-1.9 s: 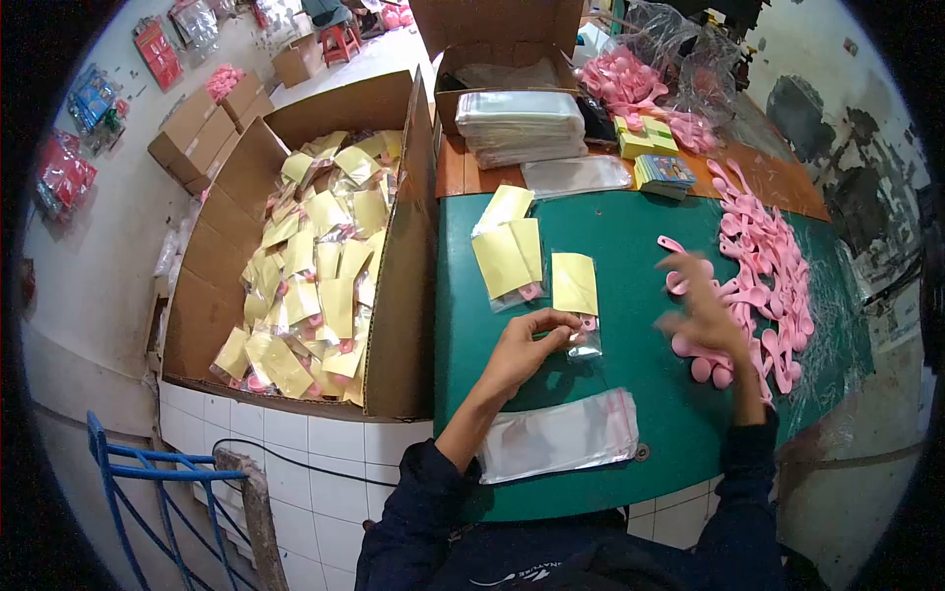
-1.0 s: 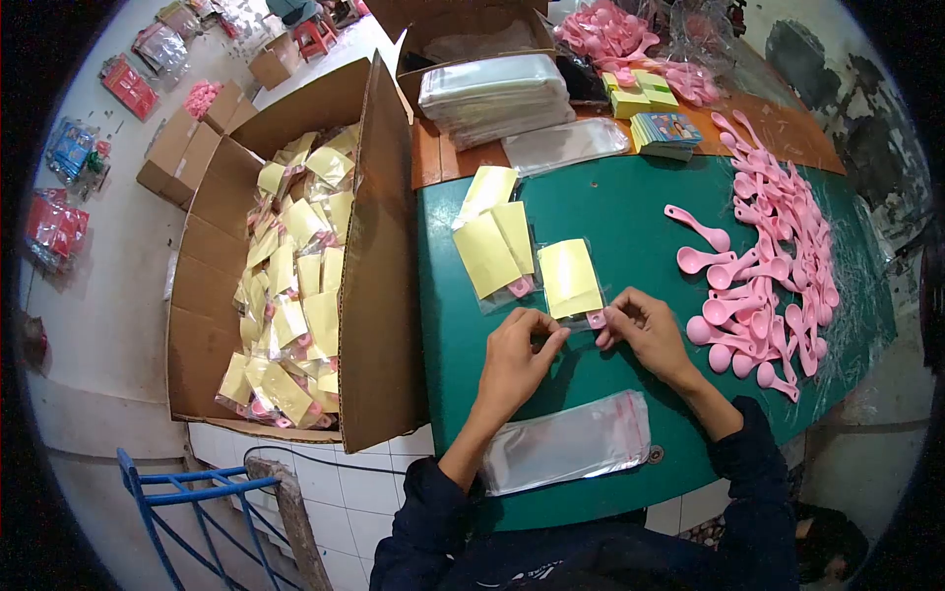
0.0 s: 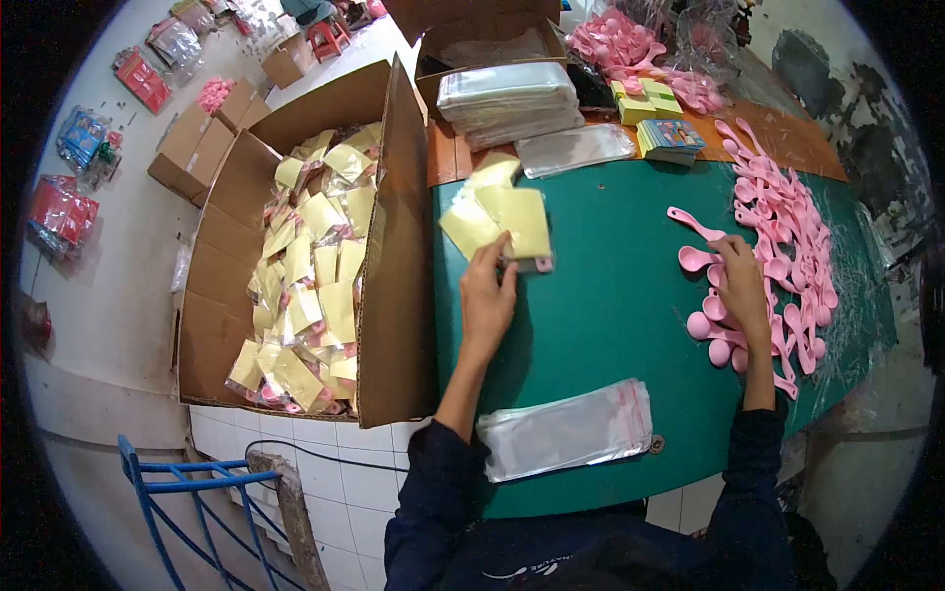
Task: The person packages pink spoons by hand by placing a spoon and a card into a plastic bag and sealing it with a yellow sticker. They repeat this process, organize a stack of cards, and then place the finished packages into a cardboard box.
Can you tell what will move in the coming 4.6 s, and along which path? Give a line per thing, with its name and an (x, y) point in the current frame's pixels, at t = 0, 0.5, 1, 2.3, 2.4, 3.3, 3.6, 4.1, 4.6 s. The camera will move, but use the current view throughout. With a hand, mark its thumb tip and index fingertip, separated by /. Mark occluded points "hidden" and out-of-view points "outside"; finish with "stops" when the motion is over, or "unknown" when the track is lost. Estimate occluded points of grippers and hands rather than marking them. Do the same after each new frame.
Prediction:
bagged spoon with yellow card: (526, 228) (518, 195) stops
bagged spoon with yellow card: (468, 226) (448, 209) stops
pink plastic spoon: (703, 259) (726, 271) (742, 244) (584, 179) (565, 184) (539, 214) (505, 276) (496, 287) (522, 304)
clear plastic bag: (567, 428) (567, 428) (569, 430) (528, 249) (521, 243) (539, 226) (520, 261) (518, 259) (549, 285)
picture card with yellow back: (673, 134) (673, 134) (673, 134) (673, 134) (673, 134) (673, 134) (661, 135) (641, 135) (616, 200)
left hand: (512, 267)/(506, 235) (599, 411)/(591, 390) (599, 398)/(594, 382) (518, 243)/(504, 211) (518, 229)/(507, 199) (521, 208)/(552, 224) (505, 199)/(543, 213) (512, 209)/(544, 225) (561, 238)/(581, 255)
right hand: (723, 265)/(714, 246) (730, 266)/(735, 255) (752, 244)/(750, 233) (629, 127)/(613, 115) (612, 132)/(598, 120) (574, 173)/(579, 169) (631, 112)/(623, 107) (659, 124)/(663, 114) (647, 201)/(646, 186)

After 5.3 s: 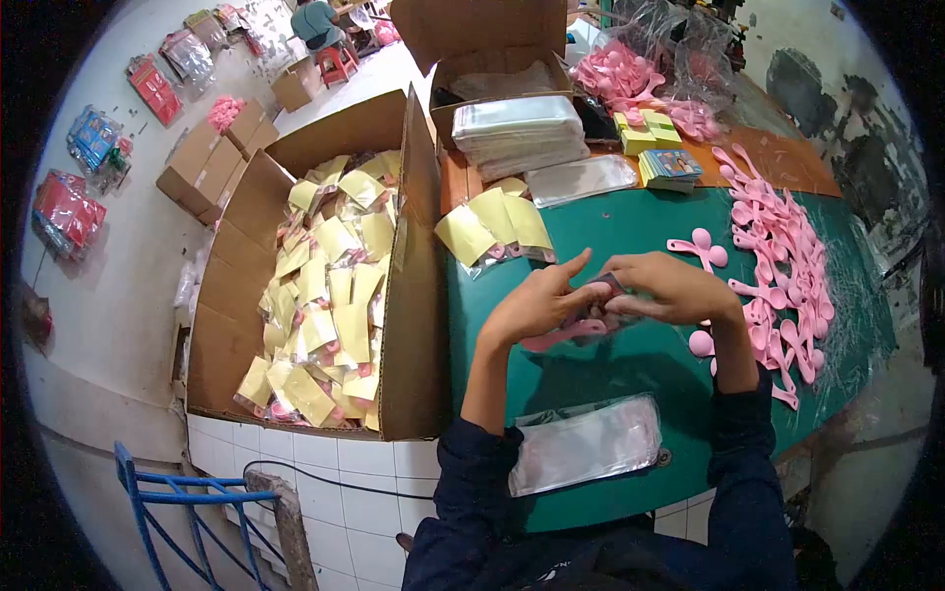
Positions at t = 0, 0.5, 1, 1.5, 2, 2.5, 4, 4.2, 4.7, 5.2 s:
pink plastic spoon: (563, 334) (595, 293) (604, 310) (603, 311) (603, 312) (602, 313) (610, 321) (609, 320) (574, 279) (546, 286)
clear plastic bag: (576, 324) (590, 284) (593, 285) (593, 285) (590, 286) (590, 287) (593, 292) (592, 292) (549, 243) (522, 265)
picture card with yellow back: (605, 293) (593, 269) (592, 272) (592, 272) (590, 277) (590, 277) (592, 284) (591, 285) (546, 238) (518, 260)
left hand: (601, 292)/(592, 251) (576, 312)/(582, 247) (563, 316)/(552, 295) (568, 329)/(566, 300) (574, 329)/(565, 293) (571, 322)/(579, 303) (585, 322)/(571, 314) (580, 321)/(565, 301) (546, 293)/(533, 258) (612, 408)/(611, 392)
right hand: (613, 311)/(609, 290) (636, 268)/(647, 263) (600, 328)/(597, 295) (583, 351)/(588, 339) (585, 357)/(587, 346) (675, 309)/(680, 297) (622, 314)/(625, 310) (621, 315)/(621, 302) (695, 277)/(709, 255) (729, 260)/(729, 252)

